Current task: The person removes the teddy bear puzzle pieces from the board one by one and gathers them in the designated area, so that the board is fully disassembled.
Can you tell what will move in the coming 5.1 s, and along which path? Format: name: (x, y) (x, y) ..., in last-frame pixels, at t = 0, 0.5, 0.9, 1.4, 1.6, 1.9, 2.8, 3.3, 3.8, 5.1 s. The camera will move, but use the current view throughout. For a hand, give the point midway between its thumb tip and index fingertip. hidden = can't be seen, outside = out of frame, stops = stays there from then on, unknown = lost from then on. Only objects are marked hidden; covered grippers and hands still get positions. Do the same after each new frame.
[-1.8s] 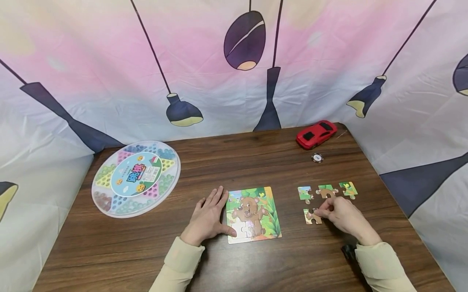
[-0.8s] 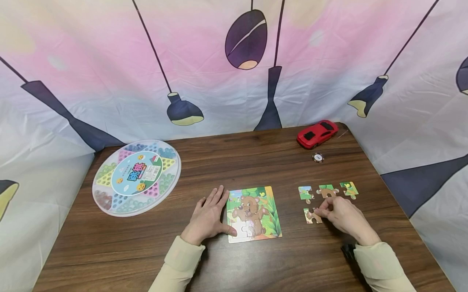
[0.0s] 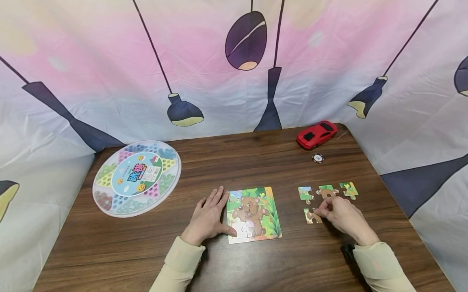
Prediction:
brown bear-torso puzzle piece: (253, 215) (253, 215) (253, 215) (253, 215) (253, 215) (253, 216) (253, 215) (253, 213) (253, 212) (342, 212)
right hand: (312, 213) (288, 206) (251, 209) (246, 215) (246, 215) (246, 215) (246, 215) (246, 215) (245, 209) (340, 204)

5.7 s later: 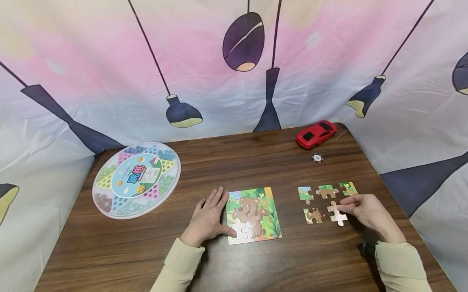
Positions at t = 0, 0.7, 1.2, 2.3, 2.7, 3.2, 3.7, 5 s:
right hand: (336, 206) (334, 208) (334, 208) (313, 199) (267, 212) (258, 217) (259, 218) (262, 223)

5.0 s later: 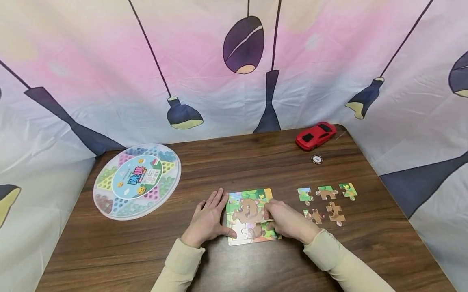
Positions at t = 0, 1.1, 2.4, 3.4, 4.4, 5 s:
green puzzle piece with bear paw: (265, 216) (291, 202) (361, 210) (358, 213) stops
right hand: (262, 224) (287, 207) (362, 209) (360, 212) (359, 212) (344, 199)

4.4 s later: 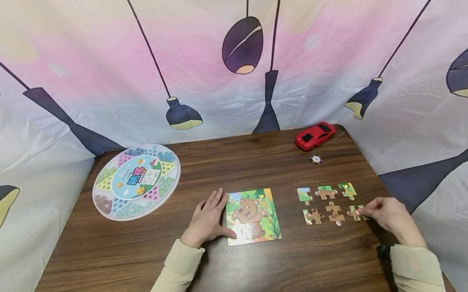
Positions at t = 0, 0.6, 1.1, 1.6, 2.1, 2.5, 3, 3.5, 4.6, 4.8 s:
yellow-green corner puzzle piece with bear foot: (238, 236) (238, 236) (238, 236) (238, 236) (238, 236) (238, 236) (237, 235) (238, 232) (251, 233) (272, 226)
right hand: (358, 212) (343, 199) (257, 217) (234, 234) (235, 235) (235, 235) (235, 235) (235, 232) (250, 231) (272, 225)

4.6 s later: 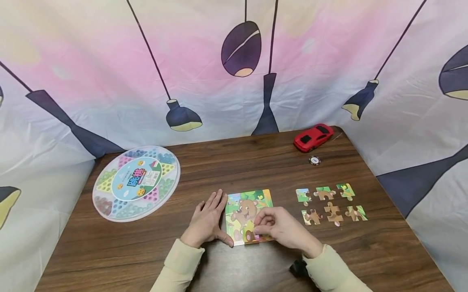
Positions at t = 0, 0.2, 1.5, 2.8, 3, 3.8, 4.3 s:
yellow-green corner puzzle piece with bear foot: (250, 233) (271, 226) (320, 243) stops
right hand: (250, 231) (271, 225) (317, 238) (316, 239) (317, 239) (280, 225) (251, 225)

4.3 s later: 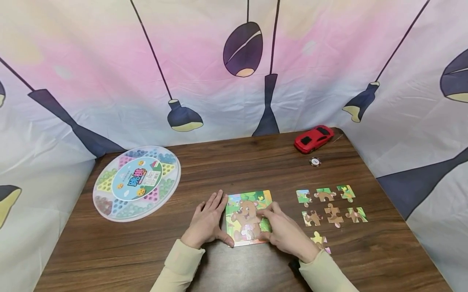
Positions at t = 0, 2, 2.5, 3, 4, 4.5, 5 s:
pink and brown puzzle piece: (253, 235) (252, 232) (251, 232) (268, 232) (349, 241) (347, 243) (345, 244)
right hand: (251, 226) (250, 230) (250, 231) (267, 229) (348, 236) (345, 237) (344, 238)

